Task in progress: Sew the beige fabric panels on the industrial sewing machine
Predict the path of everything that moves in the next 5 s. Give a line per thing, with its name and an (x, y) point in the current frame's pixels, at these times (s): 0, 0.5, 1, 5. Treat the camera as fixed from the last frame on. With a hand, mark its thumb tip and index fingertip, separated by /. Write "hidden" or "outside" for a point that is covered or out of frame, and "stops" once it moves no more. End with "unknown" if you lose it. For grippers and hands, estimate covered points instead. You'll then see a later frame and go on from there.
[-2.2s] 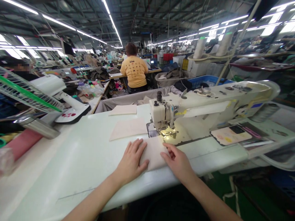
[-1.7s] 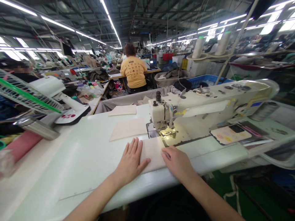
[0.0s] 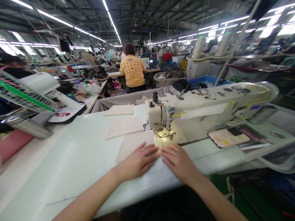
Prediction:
beige fabric panel: (137, 146) (134, 131) (133, 132) hidden
left hand: (153, 164)/(162, 157) (150, 142)/(156, 137) (149, 141)/(155, 136) unknown
right hand: (163, 158)/(159, 156) (158, 144)/(157, 142) (160, 149)/(157, 145) unknown

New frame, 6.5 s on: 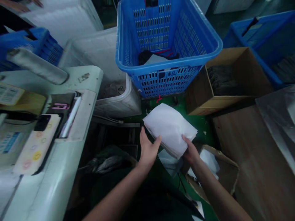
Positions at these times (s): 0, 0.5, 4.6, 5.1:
stack of beige fabric panels: (169, 129) (145, 140) hidden hidden
left hand: (160, 133)/(147, 124) (132, 146)/(136, 143) unknown
right hand: (181, 136)/(180, 135) (158, 144)/(159, 140) unknown

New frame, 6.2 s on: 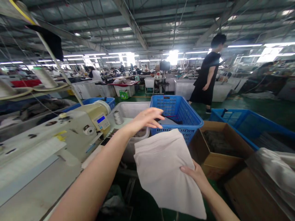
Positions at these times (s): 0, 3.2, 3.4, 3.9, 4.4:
stack of beige fabric panels: (167, 171) (162, 186) (157, 178) (157, 180) (171, 179)
left hand: (162, 115)/(165, 117) (152, 185)/(154, 188) (150, 181)/(152, 183) (149, 188)/(151, 189) unknown
right hand: (181, 167)/(178, 159) (168, 174)/(166, 178) (175, 170)/(166, 178) (160, 176)/(163, 173) (179, 170)/(179, 172)

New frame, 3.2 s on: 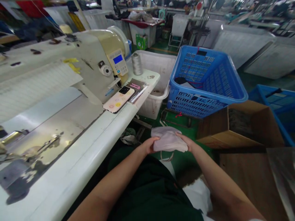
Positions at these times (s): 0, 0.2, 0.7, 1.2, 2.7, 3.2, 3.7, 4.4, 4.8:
stack of beige fabric panels: (168, 139) (166, 133) (166, 134) (183, 138) (147, 142) (119, 147) (109, 149) (108, 150) (104, 150)
right hand: (176, 133)/(173, 135) (186, 132)/(175, 135) (170, 132)/(173, 131) (197, 135)/(192, 136) unknown

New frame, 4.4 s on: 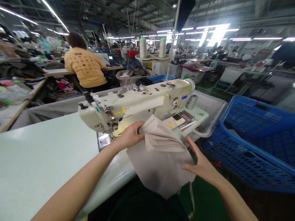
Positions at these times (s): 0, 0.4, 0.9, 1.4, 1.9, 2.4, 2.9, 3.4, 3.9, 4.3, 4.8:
stack of beige fabric panels: (161, 157) (159, 155) (159, 159) (150, 148) (141, 141) (132, 146) (141, 139) (144, 136) (142, 130) (142, 130) (140, 132)
left hand: (146, 135)/(149, 130) (145, 140)/(149, 131) (140, 133)/(145, 123) (140, 160)/(129, 143) (129, 143)/(123, 134) (133, 151)/(118, 136) (143, 148)/(134, 137) (144, 148)/(135, 137) (154, 140)/(145, 125) (138, 136)/(140, 129) (99, 168)/(108, 162)
right hand: (183, 163)/(189, 137) (174, 154)/(172, 131) (167, 146)/(166, 135) (158, 128)/(160, 123) (150, 122)/(152, 117) (147, 122)/(148, 115) (152, 119)/(157, 118) (150, 124)/(156, 121) (152, 119)/(155, 114) (140, 134)/(136, 132) (142, 152)/(140, 147)

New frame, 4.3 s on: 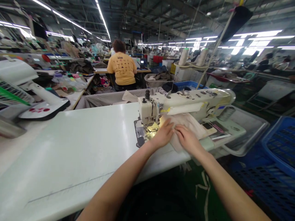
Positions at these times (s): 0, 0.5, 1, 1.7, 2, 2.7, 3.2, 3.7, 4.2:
beige fabric panel: hidden (181, 131) (181, 130) (181, 130) (181, 131) (136, 175) (138, 152) stops
left hand: (174, 133)/(174, 127) (143, 150)/(148, 148) (146, 153)/(149, 150) (146, 154)/(150, 150) (146, 154)/(149, 148) (113, 194)/(131, 180) (124, 151)/(122, 158) stops
right hand: (179, 131)/(173, 129) (176, 148)/(175, 143) (175, 143)/(180, 147) (175, 142)/(180, 147) (179, 135)/(180, 141) (158, 191)/(142, 176) (151, 147)/(153, 136) (153, 148)/(151, 149) (153, 148)/(151, 150)

